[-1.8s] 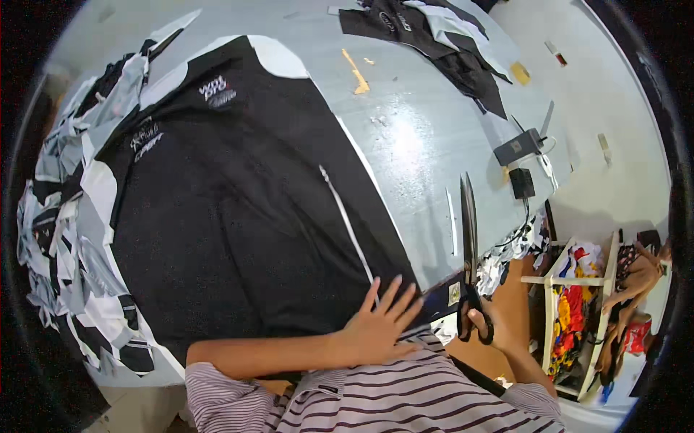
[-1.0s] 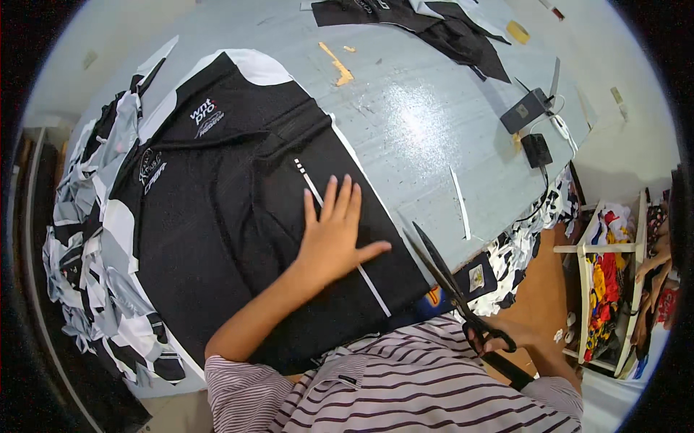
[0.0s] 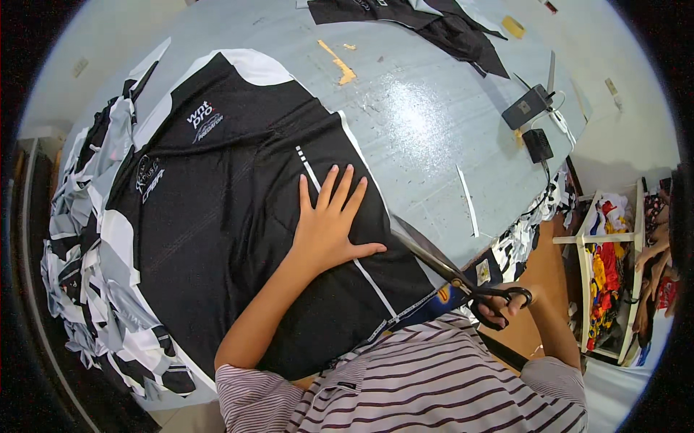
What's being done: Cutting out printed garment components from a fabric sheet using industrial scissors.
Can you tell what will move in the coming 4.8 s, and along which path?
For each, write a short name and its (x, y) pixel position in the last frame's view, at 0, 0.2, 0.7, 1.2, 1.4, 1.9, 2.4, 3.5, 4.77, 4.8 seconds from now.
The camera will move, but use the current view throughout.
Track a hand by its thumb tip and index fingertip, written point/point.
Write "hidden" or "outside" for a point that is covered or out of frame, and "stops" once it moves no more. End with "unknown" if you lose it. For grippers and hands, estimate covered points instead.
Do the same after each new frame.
large black-handled tailor scissors: (460, 281) (455, 278) (448, 285) (440, 286) (440, 285) (436, 280) (439, 279) (438, 277) (443, 290) (442, 290)
left hand: (380, 249)/(362, 181) (373, 242)/(362, 179) (416, 301)/(417, 286) (424, 318)/(433, 307) (425, 322)/(436, 309) (427, 325)/(440, 310) (428, 328)/(442, 314) (431, 342)/(445, 328) (388, 240)/(378, 195) (388, 243)/(377, 194)
right hand: (511, 315)/(502, 309) (511, 302)/(480, 313) (474, 329)/(461, 324) (453, 337)/(446, 321) (443, 338)/(444, 319) (439, 339)/(443, 318) (436, 338)/(446, 327) (440, 342)/(440, 320) (451, 346)/(452, 335) (450, 344)/(452, 333)

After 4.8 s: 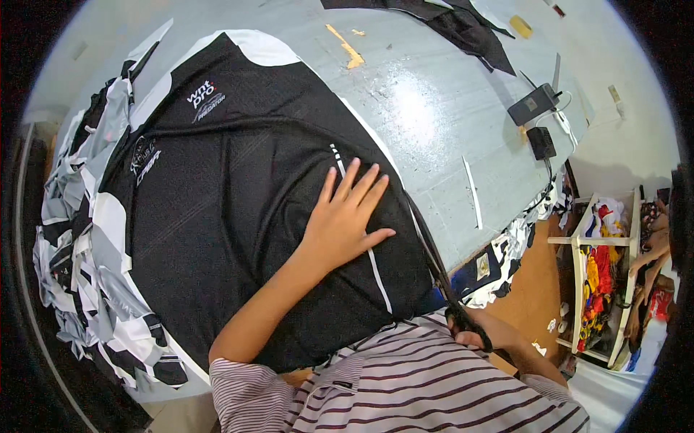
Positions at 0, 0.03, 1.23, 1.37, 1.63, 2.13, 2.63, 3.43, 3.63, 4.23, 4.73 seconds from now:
large black-handled tailor scissors: (444, 281) (443, 282) (442, 273) (443, 273) (443, 271) (444, 269) (453, 272) (462, 265) (462, 264) (451, 179) (450, 179)
black printed jersey panel with white edges: (260, 204) (260, 203) (252, 213) (252, 212) (252, 211) (252, 210) (253, 208) (256, 203) (253, 202) (274, 209) hidden
right hand: (451, 339)/(451, 327) (450, 337)/(451, 326) (439, 318)/(445, 308) (438, 316)/(448, 310) (438, 314)/(451, 310) (444, 313)/(453, 307) (464, 328)/(466, 318) (474, 309)/(480, 310) (473, 308)/(478, 308) (466, 228)/(483, 213) (404, 211)/(397, 198)

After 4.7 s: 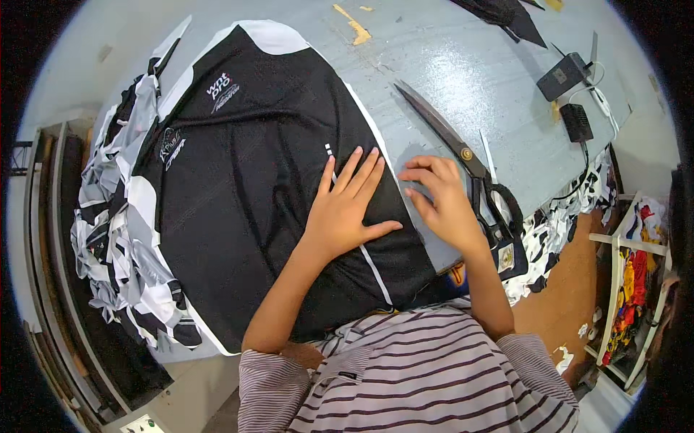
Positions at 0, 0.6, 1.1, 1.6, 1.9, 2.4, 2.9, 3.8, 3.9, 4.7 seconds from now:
large black-handled tailor scissors: (467, 157) (467, 157) (467, 157) (467, 157) (467, 157) (467, 160) (486, 192) (473, 259) (471, 257) (460, 257)
black printed jersey panel with white edges: hidden hidden (277, 190) (278, 189) (265, 186) (265, 186) (259, 194) (259, 182) (258, 184) (251, 186)
right hand: (415, 189)/(407, 175) (428, 206)/(407, 181) (423, 212)/(413, 183) (463, 217)/(478, 176) (490, 214)/(495, 184) (484, 229)/(497, 199) (510, 234)/(507, 230) (495, 328)/(482, 305) (490, 325)/(481, 303) (462, 314)/(478, 305)

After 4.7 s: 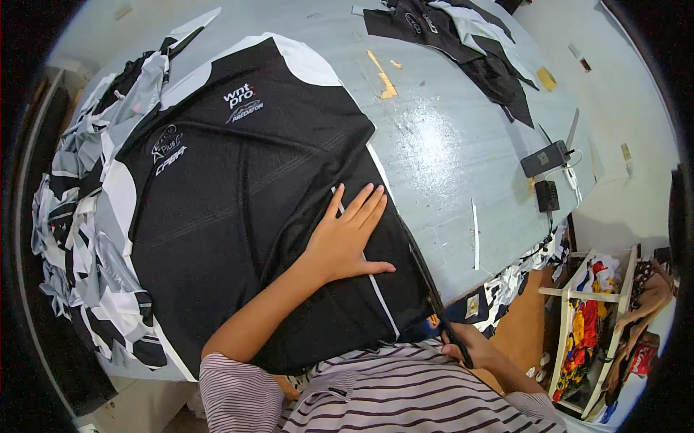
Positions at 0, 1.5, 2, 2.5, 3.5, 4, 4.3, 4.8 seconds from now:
large black-handled tailor scissors: (437, 303) (434, 288) (434, 289) (435, 289) (440, 291) (439, 285) stops
black printed jersey panel with white edges: (268, 214) (261, 217) (258, 217) (258, 218) (256, 222) stops
right hand: (438, 352)/(449, 345) (433, 335)/(443, 331) (431, 335)/(441, 330) (432, 336)/(446, 332) (432, 331)/(453, 324) (438, 328)/(452, 333) (437, 328)/(453, 325) (436, 323)/(452, 324)

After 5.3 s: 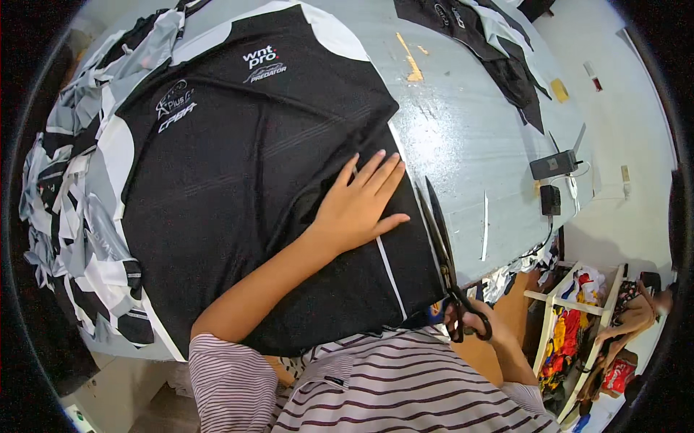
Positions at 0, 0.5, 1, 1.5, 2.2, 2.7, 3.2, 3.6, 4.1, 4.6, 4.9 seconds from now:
large black-handled tailor scissors: (450, 276) (458, 300) (447, 302) (435, 275) (438, 262) (437, 264) (437, 265) (438, 267) (441, 268) (441, 255) (440, 249)
black printed jersey panel with white edges: (272, 186) (289, 185) (283, 185) (276, 178) stops
left hand: (407, 225)/(402, 165) (403, 269)/(396, 196) (399, 274)/(400, 200) (404, 275)/(401, 199) (408, 275)/(403, 202) stops
right hand: (461, 317)/(448, 314) (465, 355)/(453, 334) (462, 363)/(453, 339) (443, 327)/(438, 318) (444, 313)/(443, 311) (434, 319)/(442, 313) (435, 311)/(442, 318) (433, 311)/(441, 320) (436, 310)/(443, 317) (434, 301)/(447, 307) (431, 297)/(446, 303)

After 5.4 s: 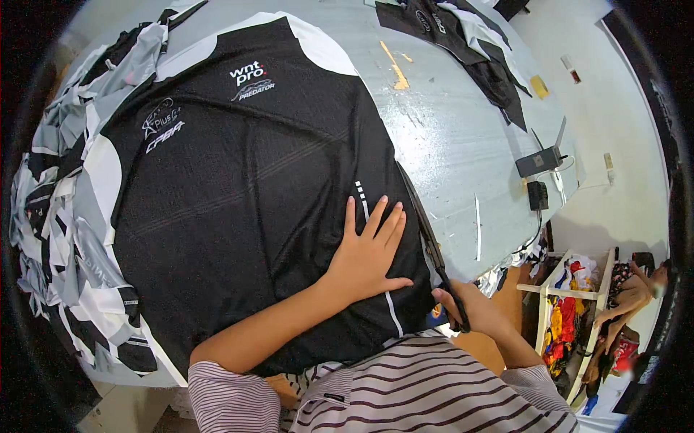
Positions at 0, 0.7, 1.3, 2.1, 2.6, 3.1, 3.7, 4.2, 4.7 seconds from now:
large black-handled tailor scissors: (435, 252) (431, 243) (429, 231) (425, 215) (424, 211) (423, 204) (424, 224) (503, 222) (533, 241)
right hand: (432, 293)/(446, 304) (428, 282)/(441, 294) (426, 271)/(442, 285) (424, 253)/(438, 271) (422, 245)/(438, 264) (421, 234)/(434, 262) (441, 248)/(417, 277) (502, 256)/(466, 258) (531, 310)/(489, 284)

